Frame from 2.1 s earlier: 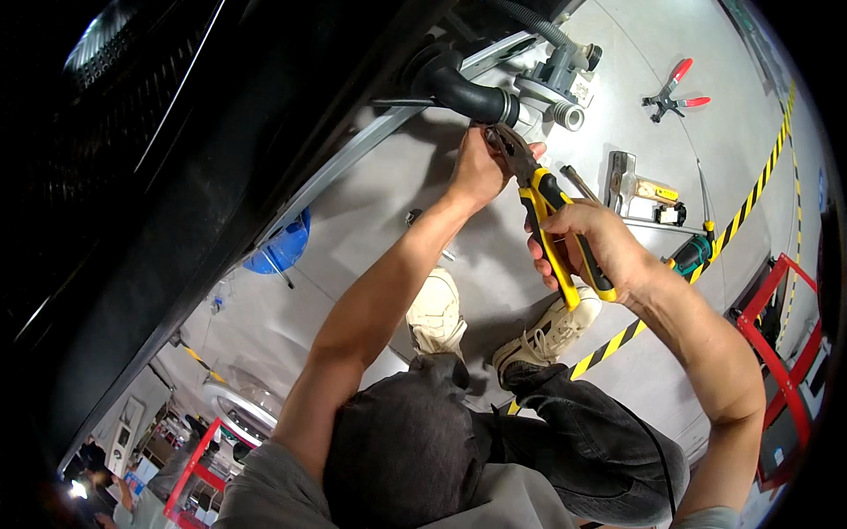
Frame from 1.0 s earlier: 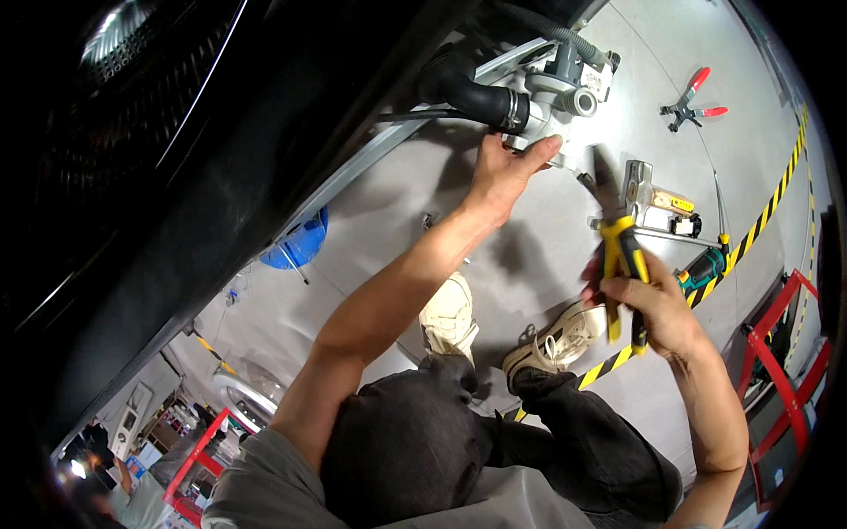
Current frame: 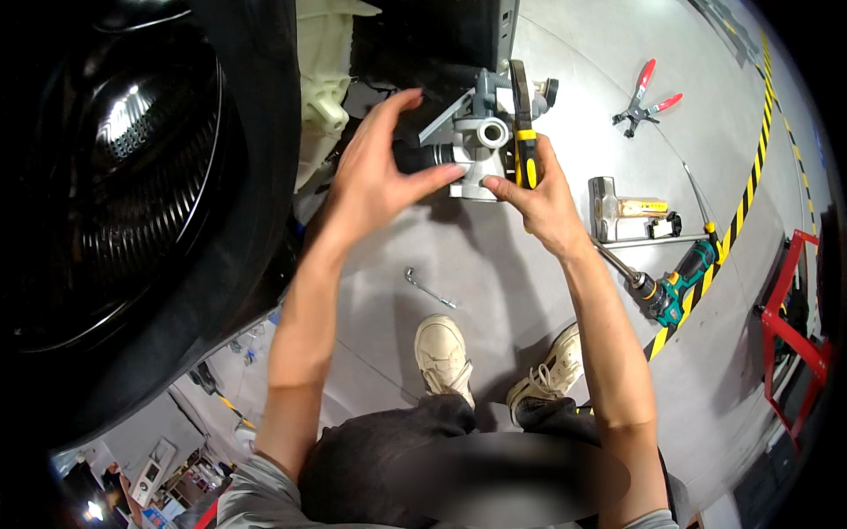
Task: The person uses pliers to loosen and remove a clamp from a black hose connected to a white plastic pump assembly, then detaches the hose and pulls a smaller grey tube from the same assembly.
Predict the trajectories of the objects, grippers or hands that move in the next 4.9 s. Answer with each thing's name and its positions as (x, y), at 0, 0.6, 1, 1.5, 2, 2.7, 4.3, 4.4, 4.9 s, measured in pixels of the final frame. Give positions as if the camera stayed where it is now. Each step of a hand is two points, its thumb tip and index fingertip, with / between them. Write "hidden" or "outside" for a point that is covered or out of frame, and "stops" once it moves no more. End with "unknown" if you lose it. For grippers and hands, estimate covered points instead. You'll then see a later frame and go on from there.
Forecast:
yellow and black pliers: (525, 132) (612, 145) (591, 148) (579, 152) stops
white and grey pump assembly: (482, 145) (478, 159) (478, 180) (486, 194) (483, 158) (485, 141) (479, 141) stops
grey corrugated hose: (504, 82) (504, 82) (504, 82) (514, 89) (486, 43) (455, 48) (430, 78) (432, 78) (439, 47)
black rubber hose: (416, 156) (381, 132) (389, 136) (393, 142) (406, 149) (423, 158) hidden hidden hidden
left hand: (452, 167)/(416, 93) (480, 185)/(464, 125) (469, 210)/(467, 134) (469, 204)/(485, 160) (497, 163)/(454, 140) (490, 118)/(463, 116) (481, 127)/(462, 106) (481, 127)/(462, 105) (467, 116)/(452, 100)
right hand: (484, 181)/(508, 142) (584, 167)/(603, 159) (585, 171)/(610, 157) (519, 106)/(531, 90) (480, 51)/(497, 49) (464, 74)/(491, 59) (484, 74)/(524, 64) (477, 63)/(502, 34) (444, 72)/(457, 61)

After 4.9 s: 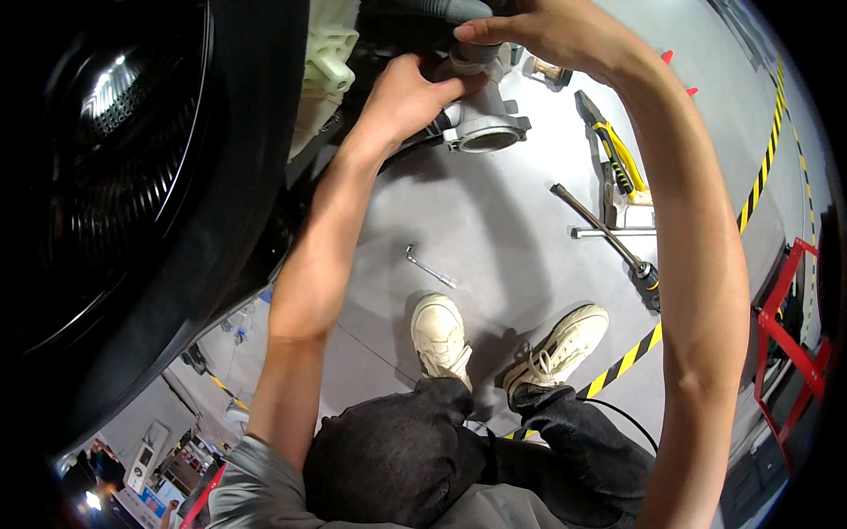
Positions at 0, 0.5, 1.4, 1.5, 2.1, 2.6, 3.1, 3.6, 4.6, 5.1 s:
white and grey pump assembly: (484, 108) (483, 78) (489, 86) (487, 87) (484, 94) (485, 105) (482, 100) (488, 82) stops
grey corrugated hose: (453, 9) (419, 6) (445, 18) (443, 17) (441, 29) (439, 33) (435, 31) (442, 16) (457, 31) (448, 22)
left hand: (477, 85)/(460, 69) (473, 41)/(452, 26) (479, 59)/(458, 35) (477, 62)/(457, 37) (475, 64)/(451, 39) (480, 76)/(466, 57) (471, 72)/(461, 49) (483, 63)/(466, 48) (461, 7)/(478, 30) (443, 1)/(459, 34)
right hand: (460, 33)/(473, 24) (451, 14)/outside (481, 26)/(474, 13) (478, 26)/(472, 15) (469, 41)/(467, 10) (460, 51)/(463, 15) (454, 44)/(451, 6) (515, 9)/(509, 47) (482, 15)/(449, 41) outside/(456, 26)

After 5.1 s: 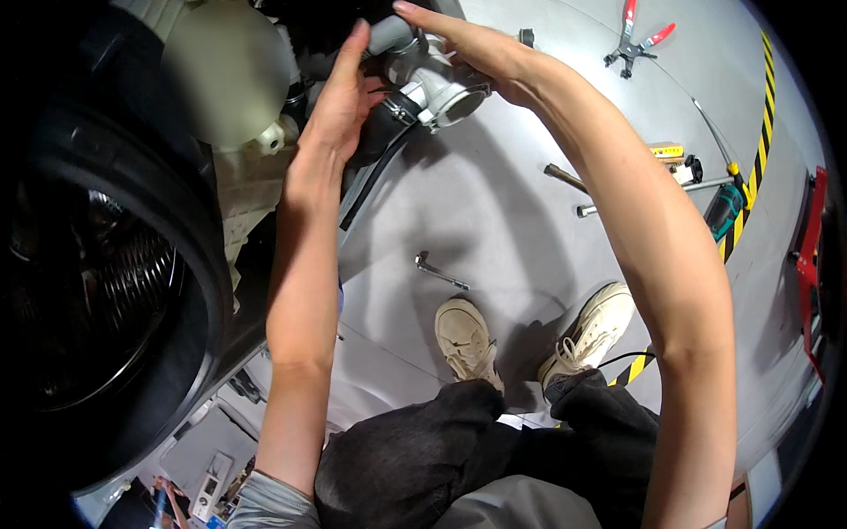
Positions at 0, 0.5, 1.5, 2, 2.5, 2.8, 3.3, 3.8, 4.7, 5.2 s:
white and grey pump assembly: (441, 87) (446, 97) (435, 102) (445, 91) (450, 92) (451, 92) (447, 96) (433, 105) (451, 88) (427, 85)
grey corrugated hose: (385, 36) (393, 52) (387, 48) (387, 53) (393, 59) (399, 64) (400, 62) (404, 55) (392, 38) (348, 54)
wire spring hose clamp: (418, 46) (420, 46) (424, 45) hidden hidden hidden hidden hidden (431, 52) (372, 59)
left hand: (359, 24)/(401, 43) (376, 27)/(398, 47) (419, 55)/(359, 42) (421, 56)/(377, 56) (424, 80)/(387, 49) (431, 77)/(395, 47) (422, 78)/(397, 45) (427, 76)/(401, 38) (444, 67)/(409, 47) (402, 68)/(384, 67)
right hand: (397, 3)/(396, 36) (401, 24)/(396, 58) (415, 57)/(412, 16) (430, 56)/(393, 22) (415, 38)/(416, 26) (424, 41)/(420, 28) (432, 68)/(415, 29) (425, 73)/(443, 40) (465, 51)/(446, 13) (593, 155)/(617, 119)

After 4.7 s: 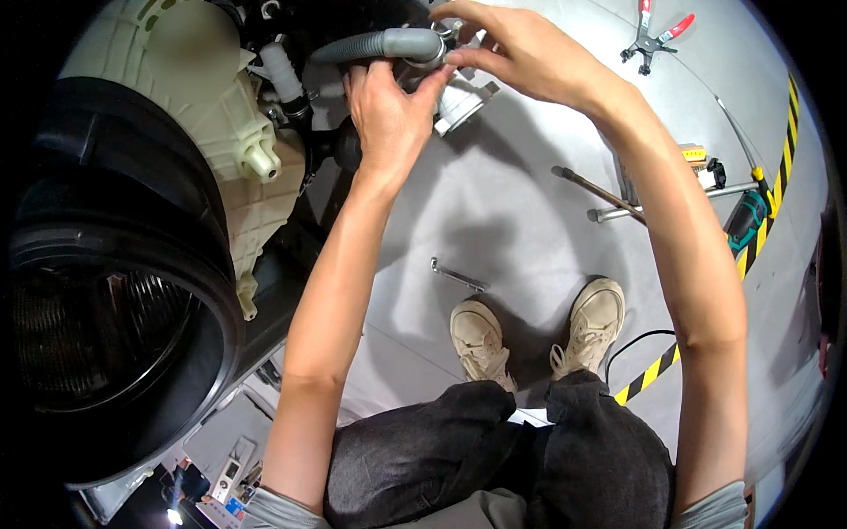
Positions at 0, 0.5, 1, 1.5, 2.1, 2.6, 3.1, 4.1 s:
yellow and black pliers: (602, 97) (602, 99) (610, 77) (543, 82) (523, 60) (520, 57) (521, 56) (542, 52)
white and grey pump assembly: (458, 93) (431, 91) (447, 111) (453, 138) (460, 143) (464, 143) stops
grey corrugated hose: (394, 44) (352, 63) (366, 80) (389, 85) (404, 77) (409, 76) stops
black rubber hose: (347, 143) (389, 139) hidden hidden hidden hidden hidden hidden
wire spring hose clamp: (435, 56) (376, 64) (409, 83) (438, 97) (445, 96) (449, 96) (449, 96) (459, 90)
left hand: (448, 71)/(412, 52) (403, 77)/(388, 74) (438, 85)/(411, 74) (458, 114)/(423, 85) (466, 118)/(428, 80) (468, 118)/(431, 79) (470, 117)/(437, 87) (470, 109)/(438, 88)
right hand: (467, 56)/(445, 15) (612, 157)/(638, 119) (609, 115)/(618, 105) (617, 108)/(575, 47) (636, 76)/(551, 12) (638, 95)/(560, 13) (634, 88)/(568, 2) (636, 89)/(576, 50)

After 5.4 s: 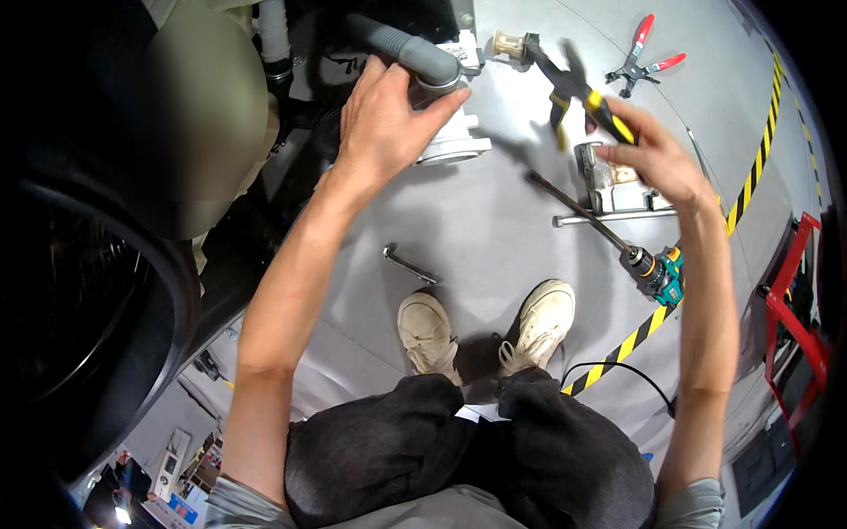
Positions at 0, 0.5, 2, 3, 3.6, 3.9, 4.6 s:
yellow and black pliers: (574, 90) (633, 118) (521, 51) (520, 51) (520, 49) (525, 52) (524, 73)
right hand: (602, 157)/(587, 124) (632, 126)/(590, 106) (548, 49)/(537, 20) (535, 45)/(536, 35) (536, 38)/(540, 29) (541, 42)/(544, 33) (553, 68)/(552, 63)

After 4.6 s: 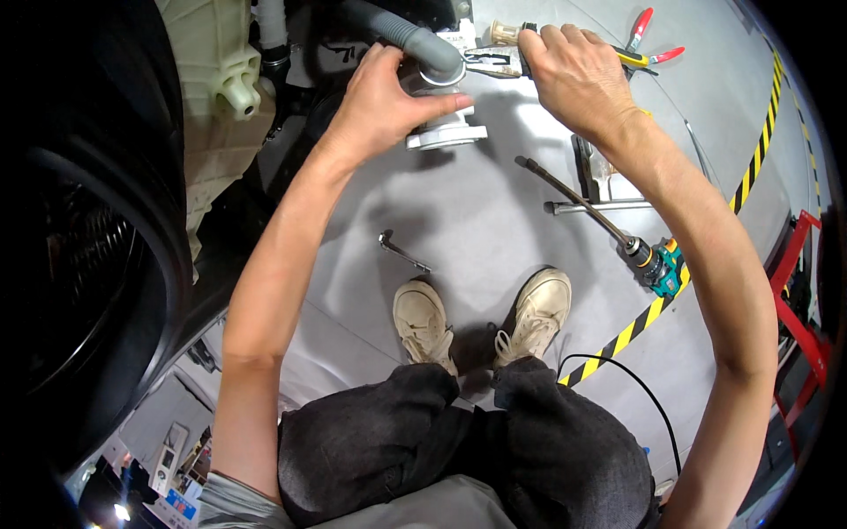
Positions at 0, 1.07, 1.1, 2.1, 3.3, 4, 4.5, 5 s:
yellow and black pliers: (516, 61) (538, 44) (537, 42) (508, 43) (505, 46) (510, 56) (516, 53) (504, 44)
left hand: (458, 91)/(433, 52) (449, 79)/(430, 59) (450, 79)/(430, 59) (450, 79)/(431, 63) (447, 79)/(437, 61) (449, 95)/(434, 55) (449, 90)/(432, 62) (452, 90)/(438, 70)
right hand: (545, 56)/(544, 51) (570, 53)/(556, 32) (568, 48)/(551, 23) (527, 41)/(520, 24) (527, 42)/(526, 32) (536, 53)/(532, 41) (539, 51)/(535, 41) (526, 41)/(526, 34)

